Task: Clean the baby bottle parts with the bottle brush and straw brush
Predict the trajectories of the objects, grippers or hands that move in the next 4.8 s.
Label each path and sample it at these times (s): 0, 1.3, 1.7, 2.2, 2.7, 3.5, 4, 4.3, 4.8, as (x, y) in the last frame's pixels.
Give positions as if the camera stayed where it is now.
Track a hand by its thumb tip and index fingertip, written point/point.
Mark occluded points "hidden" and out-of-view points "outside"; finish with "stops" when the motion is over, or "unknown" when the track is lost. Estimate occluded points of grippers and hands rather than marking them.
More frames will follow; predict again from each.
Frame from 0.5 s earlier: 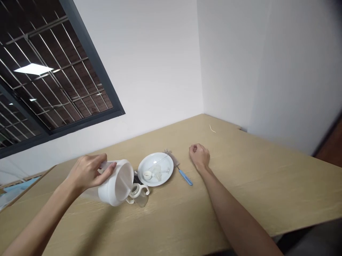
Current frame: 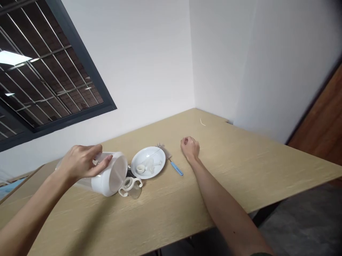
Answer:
translucent pitcher with white lid: (97, 174) (94, 177) (93, 176) (92, 175) (59, 187) (131, 150) (118, 157) (134, 151) (115, 153)
left hand: (107, 158)/(94, 161) (111, 160)/(97, 164) (113, 159)/(100, 162) (77, 159)/(72, 168) (30, 174)/(37, 186) (147, 135)/(138, 137) (130, 138)/(122, 143) (144, 131)/(137, 136) (131, 132)/(124, 138)

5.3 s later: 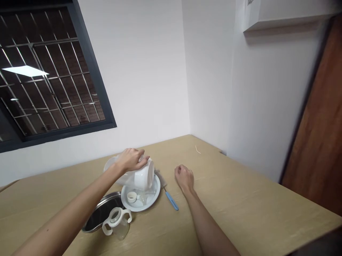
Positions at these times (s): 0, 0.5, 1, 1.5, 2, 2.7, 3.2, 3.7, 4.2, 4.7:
translucent pitcher with white lid: (133, 174) (114, 179) (130, 173) (117, 178) (129, 173) (132, 176) (113, 174) (133, 178) (112, 180) (132, 176)
left hand: (148, 157)/(141, 158) (133, 158)/(125, 161) (144, 156)/(138, 157) (135, 160)/(137, 150) (141, 157)/(141, 148) (144, 162)/(144, 155) (126, 156)/(121, 159) (144, 160)/(139, 160) (127, 160)/(123, 160) (143, 157)/(138, 158)

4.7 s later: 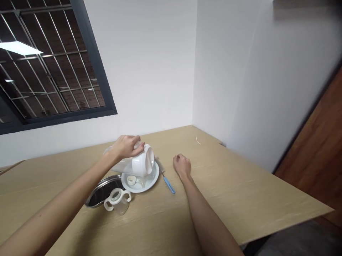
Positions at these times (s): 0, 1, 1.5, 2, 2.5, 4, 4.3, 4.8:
translucent pitcher with white lid: (132, 161) (130, 158) (118, 169) (123, 156) (108, 167) (52, 188) (57, 190) (58, 189)
left hand: (143, 144)/(138, 145) (140, 141)/(136, 142) (133, 145)/(128, 148) (136, 140)/(129, 143) (117, 146)/(111, 152) (11, 183)/(11, 191) (21, 185)/(21, 190) (7, 185)/(12, 193)

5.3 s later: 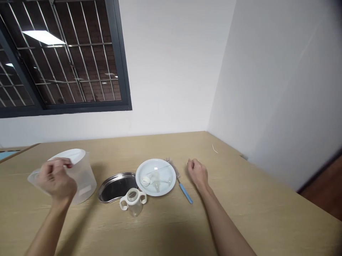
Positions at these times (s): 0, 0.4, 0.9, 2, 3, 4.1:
blue-handled bottle brush: (179, 182) (179, 182) (179, 180) (185, 159) (149, 181) (155, 177)
clear baby bottle cap: (155, 176) (155, 176) (154, 175) (140, 161) (121, 178) (121, 179)
left hand: (59, 161)/(65, 165) (147, 167)/(144, 168) (163, 178)/(151, 172) (141, 165)/(135, 161) (124, 184)/(110, 170) (123, 185)/(111, 171)
right hand: (190, 160)/(189, 167) (187, 162)/(189, 170) (182, 183)/(189, 187) (188, 163)/(188, 167) (157, 193)/(153, 186) (161, 189)/(159, 183)

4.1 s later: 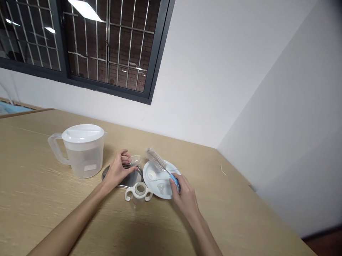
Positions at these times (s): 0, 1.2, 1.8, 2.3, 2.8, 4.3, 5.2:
clear baby bottle cap: (135, 161) (135, 160) (135, 156) (135, 156) (131, 154) (136, 158) (138, 158)
left hand: (136, 167)/(127, 151) (135, 165)/(129, 153) (134, 160)/(128, 149) (134, 159)/(130, 151) (126, 150)/(130, 154) (135, 162)/(127, 148) (134, 161)/(130, 148)

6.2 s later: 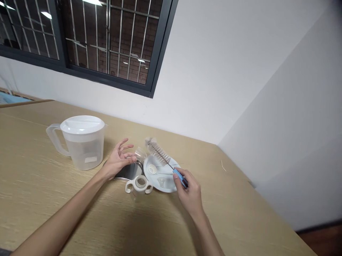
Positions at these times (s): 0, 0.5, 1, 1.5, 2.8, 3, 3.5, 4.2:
clear baby bottle cap: (140, 154) (140, 154) (138, 153) (137, 152) (137, 152) (136, 150) (134, 148) (135, 147)
left hand: (134, 158)/(128, 139) (135, 157)/(127, 138) (134, 156)/(128, 139) (133, 154)/(128, 140) (133, 153)/(128, 140) (133, 154)/(128, 141) (131, 149)/(134, 144) (133, 151)/(135, 152)

